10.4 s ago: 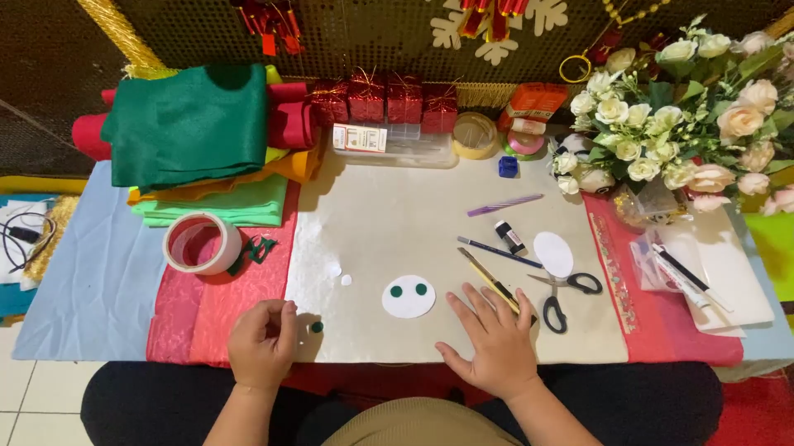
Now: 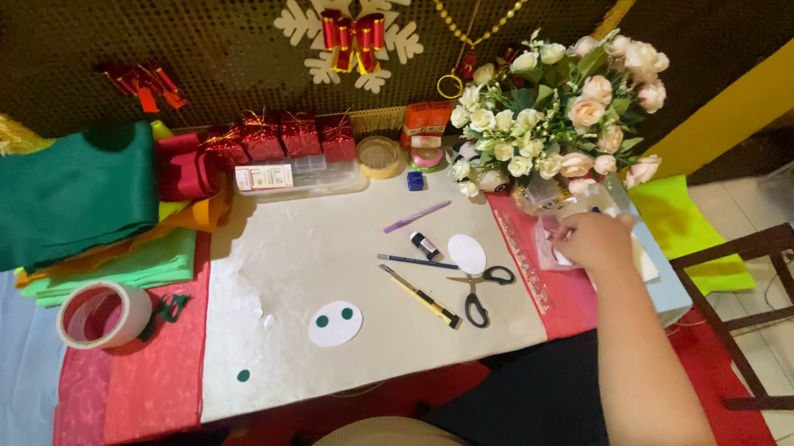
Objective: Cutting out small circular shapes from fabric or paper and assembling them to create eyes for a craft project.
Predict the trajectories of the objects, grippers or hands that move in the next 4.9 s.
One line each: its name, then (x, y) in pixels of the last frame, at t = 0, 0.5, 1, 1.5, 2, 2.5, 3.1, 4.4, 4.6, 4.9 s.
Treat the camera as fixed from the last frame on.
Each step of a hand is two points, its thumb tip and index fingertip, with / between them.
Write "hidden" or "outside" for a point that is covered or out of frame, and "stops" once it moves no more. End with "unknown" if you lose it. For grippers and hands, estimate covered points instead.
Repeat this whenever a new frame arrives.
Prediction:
blue pencil: (418, 261) (418, 261) (418, 261) (418, 261) (418, 261) (418, 261) (418, 261) (409, 330) (409, 333) (402, 338)
triangular white felt scrap: hidden hidden (590, 223) (366, 340) (358, 324) (354, 333) stops
right hand: (559, 244)/(556, 242) (559, 241)/(564, 234) (588, 227)/(591, 219) (370, 336)/(371, 327) (364, 325)/(370, 311) (363, 329)/(370, 324) (367, 330)/(354, 324) (373, 327)/(375, 325) (370, 331)/(377, 330) (368, 334)/(370, 332)

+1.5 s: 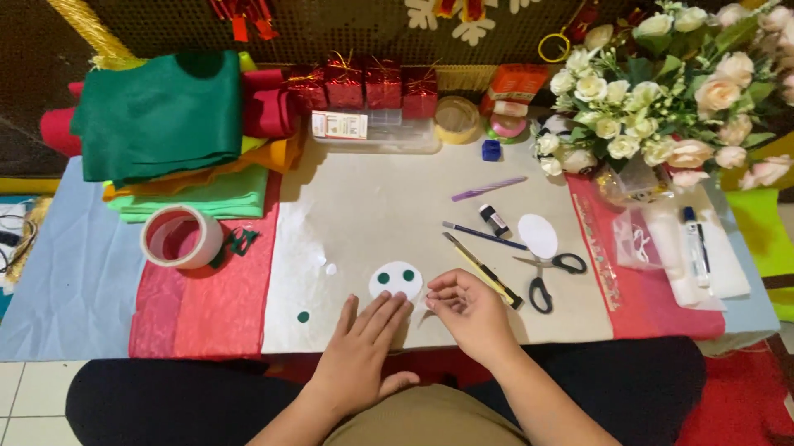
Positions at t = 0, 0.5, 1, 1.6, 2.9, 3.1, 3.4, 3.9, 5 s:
blue pencil: (485, 235) (485, 235) (485, 235) (485, 235) (472, 303) (472, 306) (463, 310) stops
triangular white felt scrap: (423, 305) (415, 288) (411, 296) stops
left hand: (421, 376)/(407, 304) (414, 367)/(401, 305) (415, 362)/(405, 303) (418, 361)/(407, 304) (420, 351)/(403, 297) stops
right hand: (428, 302)/(429, 293) (421, 290)/(430, 278) (421, 294)/(429, 290) (425, 295)/(413, 288) (434, 293)/(438, 291) (431, 297)/(439, 297) (427, 300)/(431, 298) stops

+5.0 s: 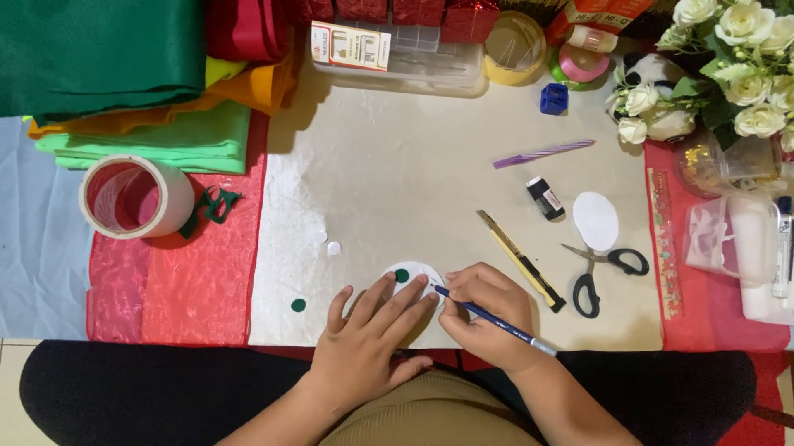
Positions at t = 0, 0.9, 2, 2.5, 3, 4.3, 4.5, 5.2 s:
blue pencil: (493, 320) (494, 321) (489, 321) (496, 320) (489, 325) (577, 395) (564, 413) (463, 222)
triangular white felt scrap: (427, 284) (427, 284) (427, 283) (427, 284) (426, 284) (457, 329) (447, 343) (416, 328)
left hand: (436, 357)/(431, 294) (437, 356)/(430, 293) (437, 354)/(430, 293) (437, 355)/(432, 293) (435, 356)/(423, 297) (438, 354)/(439, 334) (442, 352)/(436, 352) (405, 346)/(408, 337)
right hand: (448, 297)/(451, 302) (450, 299)/(453, 306) (448, 300)/(453, 308) (452, 297)/(455, 300) (449, 300)/(451, 310) (482, 345)/(531, 348) (473, 363)/(519, 365) (593, 301)/(630, 270)

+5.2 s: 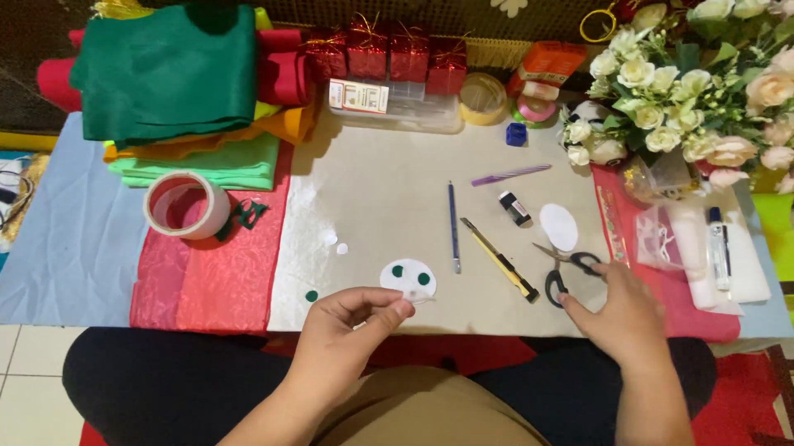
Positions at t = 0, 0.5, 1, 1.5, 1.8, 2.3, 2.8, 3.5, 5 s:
black-handled scissors: (564, 266) (581, 294) (735, 267) (625, 263) (572, 273) (565, 267) (565, 267) (565, 267) (479, 332)
triangular white felt scrap: (414, 294) (425, 311) (443, 336) (422, 313) (428, 321) (408, 312) (405, 308) (481, 365) (435, 308)
long white felt scrap: hidden hidden hidden hidden hidden hidden (697, 219) (478, 326) (432, 311)
left hand: (406, 307)/(409, 302) (419, 320)/(411, 325) (433, 348)/(427, 350) (418, 324)/(414, 327) (420, 330)/(416, 332) (403, 324)/(399, 326) (399, 320)/(397, 323) (466, 368)/(464, 365) (425, 317)/(423, 321)
right hand: (567, 297)/(596, 270) (565, 312)/(595, 294) (681, 271)/(754, 263) (592, 286)/(611, 252) (568, 292)/(579, 275) (661, 234)/(659, 224) (698, 227)/(711, 226) (498, 317)/(517, 288) (469, 345)/(475, 357)

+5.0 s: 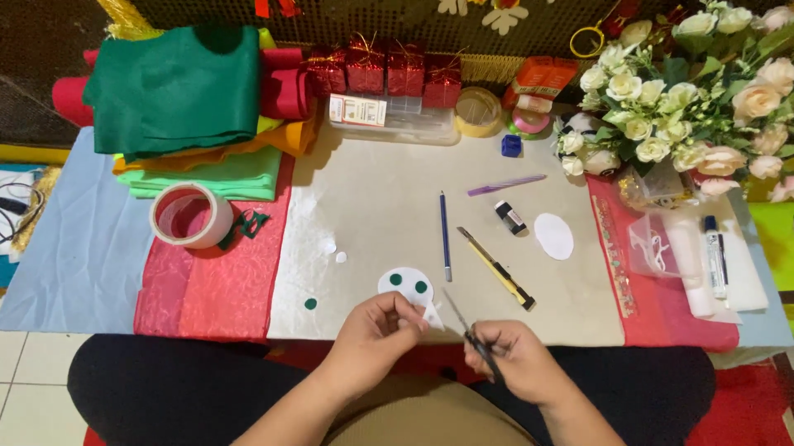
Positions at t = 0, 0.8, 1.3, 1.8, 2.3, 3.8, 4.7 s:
black-handled scissors: (475, 339) (526, 275) (528, 298) (528, 298) (528, 298) (534, 263) (478, 412)
triangular white felt scrap: (431, 315) (438, 341) (463, 388) (450, 398) (460, 394) (429, 337) (448, 336)
long white felt scrap: (428, 318) (432, 350) (447, 393) (444, 401) (453, 398) (425, 333) (444, 328)
left hand: (421, 324)/(419, 328) (426, 351)/(420, 337) (438, 409)/(432, 375) (435, 395)/(423, 350) (439, 399)/(434, 352) (422, 348)/(419, 335) (437, 346)/(396, 334)
right hand: (466, 352)/(472, 364) (521, 287)/(532, 276) (477, 396)/(483, 398) (459, 417)/(467, 422) (465, 406)/(479, 419) (540, 282)/(552, 274) outside/(461, 396)

